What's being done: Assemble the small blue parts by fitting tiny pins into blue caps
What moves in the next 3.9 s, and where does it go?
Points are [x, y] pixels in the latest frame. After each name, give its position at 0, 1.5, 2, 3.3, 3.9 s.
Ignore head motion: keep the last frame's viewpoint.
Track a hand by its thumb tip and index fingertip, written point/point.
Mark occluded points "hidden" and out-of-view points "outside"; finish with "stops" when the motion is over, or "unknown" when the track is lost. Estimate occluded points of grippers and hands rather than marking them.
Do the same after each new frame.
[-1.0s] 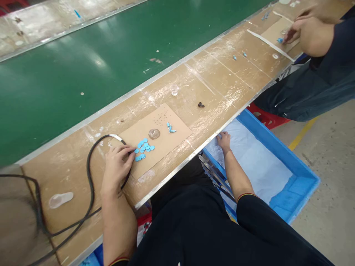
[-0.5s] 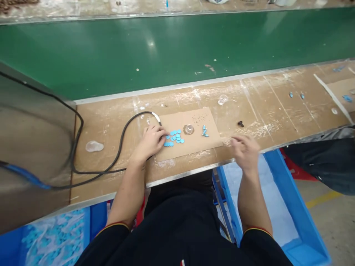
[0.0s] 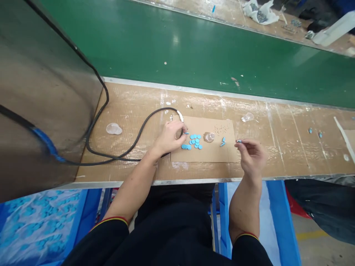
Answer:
round blue cap: [186, 133] [182, 120] stops
small blue pin piece: [239, 141] [224, 131] [218, 134] stops
left hand: [184, 135]/[185, 135] [186, 123]/[180, 119] [182, 120]/[179, 120] [185, 126]/[181, 121] [185, 126]/[181, 122]
right hand: [237, 141]/[238, 140] [222, 132]/[224, 129] [218, 136]/[217, 135] stops

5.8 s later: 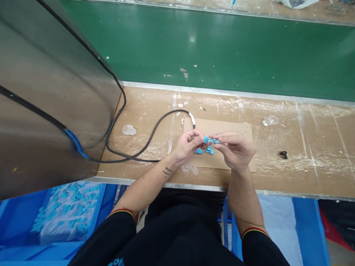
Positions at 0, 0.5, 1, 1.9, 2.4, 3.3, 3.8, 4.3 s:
round blue cap: [206, 140] [204, 139] [205, 139] [205, 137] [207, 140] hidden hidden [197, 134]
small blue pin piece: [214, 141] [210, 141] [209, 140] [210, 140] [217, 140] [194, 147] [197, 144] [200, 140]
left hand: [205, 136]/[201, 141] [205, 134]/[201, 141] [205, 134]/[203, 140] [205, 140]/[205, 139] [207, 143]/[208, 143] unknown
right hand: [212, 146]/[215, 144] [208, 144]/[209, 145] [208, 144]/[209, 146] [211, 143]/[205, 146] [212, 141]/[224, 129] [189, 144]/[203, 129] unknown

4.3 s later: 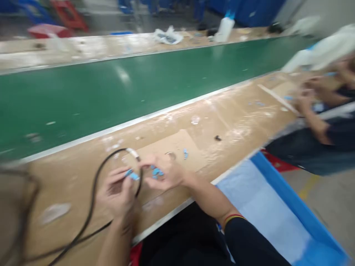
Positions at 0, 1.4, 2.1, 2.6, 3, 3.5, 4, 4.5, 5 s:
round blue cap: [129, 173] hidden hidden hidden [136, 175] [274, 175] hidden hidden hidden
small blue pin piece: [135, 177] [136, 177] [138, 180] [140, 180] [139, 180] [271, 175] hidden hidden hidden
right hand: [139, 183]/[132, 171] [136, 181]/[131, 175] [139, 173]/[129, 163] [136, 180]/[134, 160] [137, 173]/[133, 171] [273, 173]/[272, 176] [225, 162]/[225, 163] [223, 160]/[224, 161] unknown

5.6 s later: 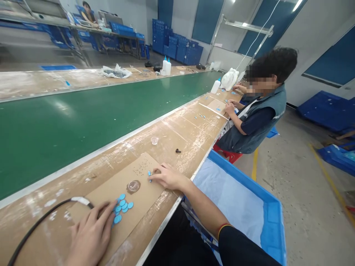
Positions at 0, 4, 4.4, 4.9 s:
small blue pin piece: [149, 174] [136, 169] [137, 173] [135, 181]
right hand: [154, 179]/[149, 179] [134, 173]/[132, 173] [137, 175]/[136, 175] [134, 182]/[136, 181]

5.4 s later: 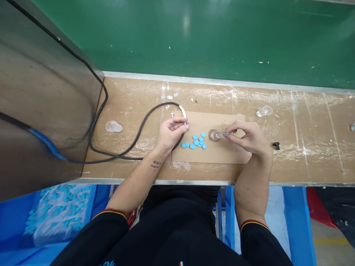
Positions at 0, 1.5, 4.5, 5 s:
round blue cap: [185, 123] [186, 122] hidden [193, 133]
small blue pin piece: [225, 134] [228, 132] [211, 126] [208, 129]
right hand: [224, 134]/[225, 136] [229, 133]/[230, 133] [212, 127]/[210, 124] [210, 129]/[209, 126]

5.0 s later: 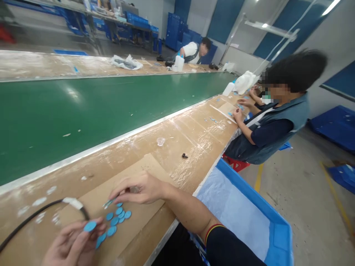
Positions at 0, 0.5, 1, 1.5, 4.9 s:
round blue cap: [90, 226] [96, 221] [96, 221] [97, 222] hidden
small blue pin piece: [109, 203] [104, 213] [100, 221] [103, 221] [101, 238]
left hand: [93, 218]/[88, 223] [84, 229]/[97, 223] [85, 229]/[99, 224] [91, 228]/[101, 227] unknown
right hand: [112, 201]/[109, 199] [109, 214]/[104, 219] [107, 222]/[98, 229] [109, 222]/[102, 229] [89, 247]/[97, 216]

